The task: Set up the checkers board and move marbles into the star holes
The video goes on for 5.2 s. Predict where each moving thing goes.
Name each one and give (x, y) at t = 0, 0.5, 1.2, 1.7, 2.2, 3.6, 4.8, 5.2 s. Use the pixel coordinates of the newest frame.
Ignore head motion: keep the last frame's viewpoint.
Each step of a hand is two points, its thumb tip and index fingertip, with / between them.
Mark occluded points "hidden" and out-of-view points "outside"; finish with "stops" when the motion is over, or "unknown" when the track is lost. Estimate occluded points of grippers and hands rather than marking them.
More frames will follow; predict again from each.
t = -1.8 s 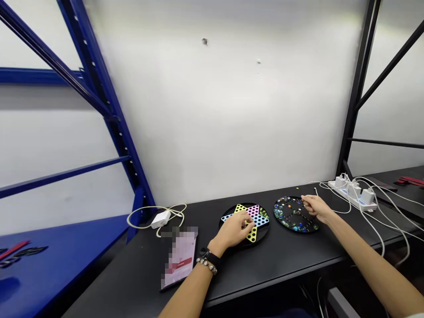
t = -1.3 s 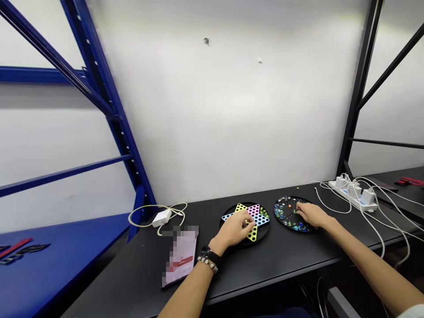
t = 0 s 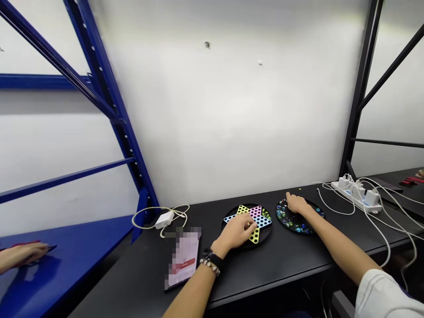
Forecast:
left hand: (256, 223)/(253, 232) (256, 222)/(252, 232) (258, 223)/(254, 232) (258, 223)/(254, 232) (257, 223)/(254, 232) (256, 222)/(254, 231) (249, 211)/(247, 223) (250, 211)/(249, 222)
right hand: (288, 203)/(287, 199) (295, 180)/(293, 187) (284, 200)/(284, 199) (284, 199)/(285, 200) (297, 184)/(299, 187) (260, 225)/(266, 230) (251, 229)/(252, 232) (251, 227)/(251, 225)

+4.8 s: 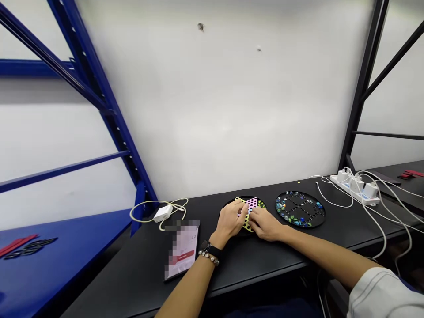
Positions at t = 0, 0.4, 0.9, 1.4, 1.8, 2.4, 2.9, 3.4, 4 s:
handful of dark blue marbles: hidden hidden hidden (301, 220) (305, 191) (292, 189) (281, 188) (287, 188) (294, 187)
right hand: (249, 222)/(251, 225) (250, 220)/(249, 219) (302, 222)/(301, 220) (303, 224)/(302, 224) (304, 188)/(303, 190) (277, 197)/(279, 196) (280, 185)/(280, 191) (279, 203)/(283, 209) (292, 181)/(290, 187)

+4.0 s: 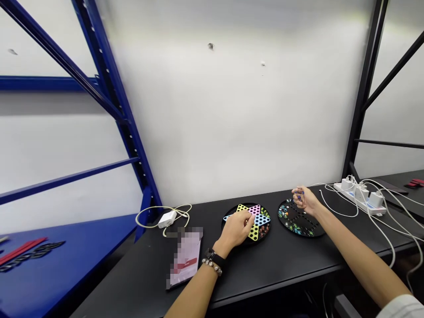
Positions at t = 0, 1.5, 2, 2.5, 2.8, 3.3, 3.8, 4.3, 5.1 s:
handful of dark blue marbles: (297, 195) hidden hidden hidden hidden hidden (246, 241) stops
left hand: (254, 215)/(250, 228) (255, 215)/(252, 228) (254, 214)/(253, 228) (235, 208)/(241, 215) (239, 210)/(244, 217) (239, 208)/(244, 217) (242, 208)/(245, 217) (245, 209)/(248, 219) (246, 210)/(248, 220)
right hand: (295, 189)/(293, 195) (324, 206)/(327, 211) (320, 212)/(323, 215) (235, 234)/(240, 233) (233, 240)/(235, 237) unknown

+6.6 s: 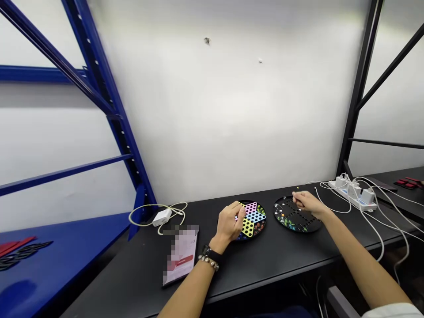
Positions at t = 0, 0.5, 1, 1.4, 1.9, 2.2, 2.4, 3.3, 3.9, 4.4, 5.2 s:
handful of light blue marbles: (296, 200) hidden hidden hidden hidden (303, 207) (304, 206) (311, 194) hidden hidden hidden
left hand: (243, 207)/(243, 218) (245, 208)/(244, 220) (245, 208)/(245, 220) (245, 208)/(246, 220) (245, 208)/(245, 221) (245, 209)/(246, 221) (246, 209)/(245, 221) (240, 203)/(242, 215) (231, 197)/(234, 209) (240, 203)/(240, 215) (243, 206)/(243, 219)
right hand: (292, 192)/(295, 201) (287, 223)/(286, 222) (287, 225)/(287, 226) (286, 224)/(287, 228) (289, 206)/(297, 217) (301, 194)/(301, 201) (299, 194)/(298, 199) (304, 184)/(306, 190) (235, 190)/(241, 198) (238, 207)/(237, 202) (307, 208)/(305, 205)

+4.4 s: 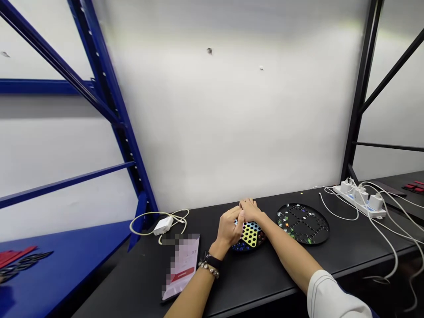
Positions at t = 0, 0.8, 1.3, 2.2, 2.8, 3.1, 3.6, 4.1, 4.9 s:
handful of white marbles: hidden hidden hidden hidden (290, 199) (292, 204) (280, 204) hidden hidden
right hand: (242, 214)/(241, 209) (313, 214)/(311, 212) (290, 204)/(293, 204) (275, 209)/(278, 212) (289, 192)/(289, 200) (290, 193)/(287, 199) (275, 196)/(284, 205) (281, 222)/(287, 227) (289, 227)/(291, 231)

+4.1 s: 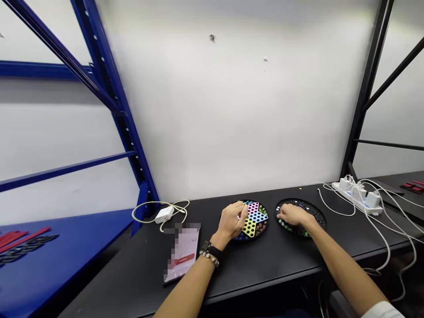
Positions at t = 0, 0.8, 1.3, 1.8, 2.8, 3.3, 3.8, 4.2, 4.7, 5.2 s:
right hand: (279, 216)/(284, 221) (286, 221)/(288, 224) (283, 226)/(284, 226) (283, 227)/(281, 226) (289, 193)/(292, 203) (290, 214)/(295, 223) (293, 230)/(294, 232) (296, 192)/(297, 199) (291, 190)/(292, 198) (284, 201)/(289, 208)

